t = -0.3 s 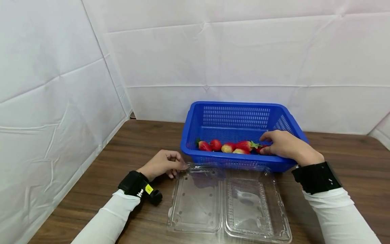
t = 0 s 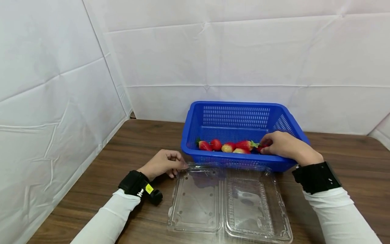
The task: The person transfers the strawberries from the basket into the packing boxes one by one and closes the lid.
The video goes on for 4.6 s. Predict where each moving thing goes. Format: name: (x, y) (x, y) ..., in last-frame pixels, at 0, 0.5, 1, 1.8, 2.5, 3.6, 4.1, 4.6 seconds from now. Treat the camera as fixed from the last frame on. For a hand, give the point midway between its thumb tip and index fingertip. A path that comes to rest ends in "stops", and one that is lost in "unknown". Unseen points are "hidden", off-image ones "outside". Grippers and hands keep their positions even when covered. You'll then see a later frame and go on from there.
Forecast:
large red strawberry with yellow shoulder: (263, 147) (263, 149) (264, 150) (268, 140) (264, 137) (250, 163) (242, 185) (237, 203)
right hand: (260, 147) (262, 149) (264, 148) (267, 140) (262, 138) (246, 167) (240, 188) (238, 204)

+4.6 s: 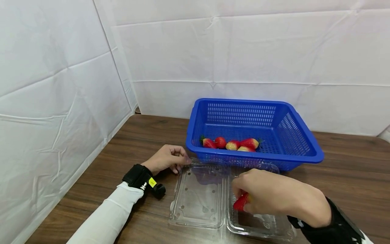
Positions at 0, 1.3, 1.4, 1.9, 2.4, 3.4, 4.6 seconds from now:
large red strawberry with yellow shoulder: (242, 202) (238, 216) (238, 215) (238, 218) (247, 223) stops
right hand: (243, 202) (245, 217) (245, 218) (244, 218) (240, 199) (240, 150) (260, 135)

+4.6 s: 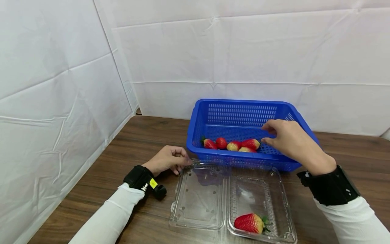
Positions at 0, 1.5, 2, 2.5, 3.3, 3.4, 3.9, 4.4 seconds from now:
right hand: (261, 136) (270, 152) unknown

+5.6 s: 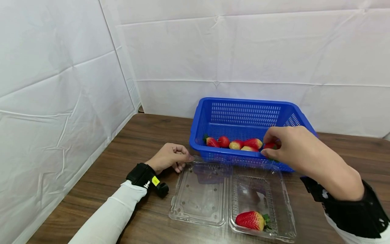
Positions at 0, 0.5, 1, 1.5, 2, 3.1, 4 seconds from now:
small red strawberry with broad green leaves: (271, 146) (264, 158) (259, 167) (252, 182) (247, 188) (242, 210) (242, 210)
right hand: (262, 149) (255, 162) (250, 172) (245, 186) (243, 191) (240, 200) (239, 200)

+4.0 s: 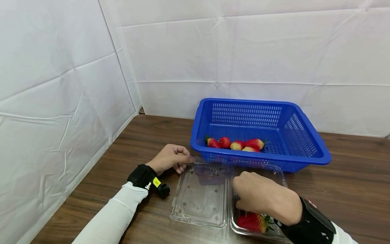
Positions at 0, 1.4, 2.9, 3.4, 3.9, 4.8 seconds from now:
right hand: (240, 201) (234, 173) (254, 140) (260, 143) (258, 148) (255, 152)

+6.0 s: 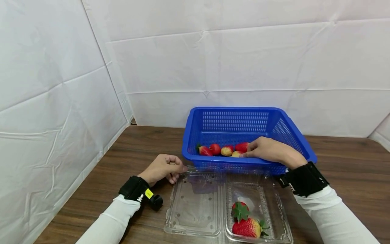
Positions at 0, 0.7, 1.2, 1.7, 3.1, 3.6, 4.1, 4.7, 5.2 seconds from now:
right hand: (247, 156) (246, 156) (247, 155) (249, 157) (243, 155) (243, 156) (244, 155) (243, 150) (242, 147)

